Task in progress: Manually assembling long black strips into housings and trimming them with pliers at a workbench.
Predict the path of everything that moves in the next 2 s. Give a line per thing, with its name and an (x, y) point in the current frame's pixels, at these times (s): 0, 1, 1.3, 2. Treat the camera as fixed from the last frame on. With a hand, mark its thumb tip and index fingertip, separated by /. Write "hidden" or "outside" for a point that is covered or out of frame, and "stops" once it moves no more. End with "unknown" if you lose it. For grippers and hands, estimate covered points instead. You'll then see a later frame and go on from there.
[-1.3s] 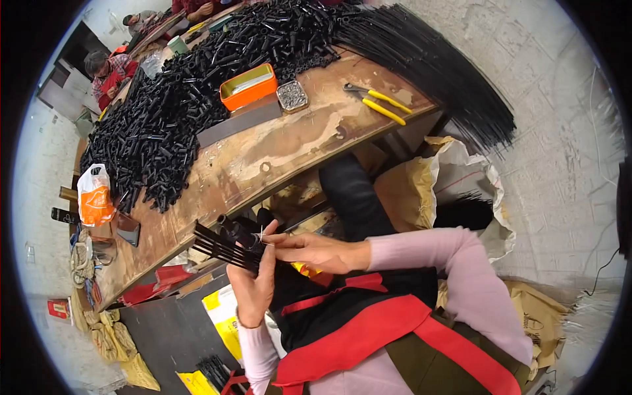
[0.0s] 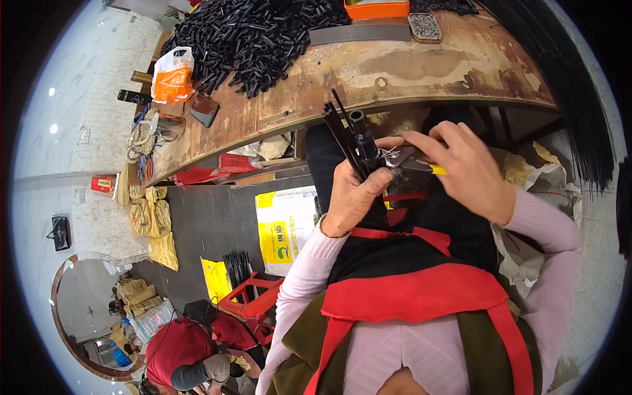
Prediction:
black strip bundle with housing: (359, 150) (351, 151) (341, 157) (358, 149)
yellow-handled pliers: (434, 168) (431, 187) (421, 193) (442, 172)
left hand: (393, 173)/(393, 143) (380, 175)/(391, 151) (369, 181)/(377, 168) (388, 167)/(391, 165)
right hand: (437, 162)/(415, 132) (433, 188)/(444, 197) (423, 173)/(436, 218) (418, 160)/(467, 190)

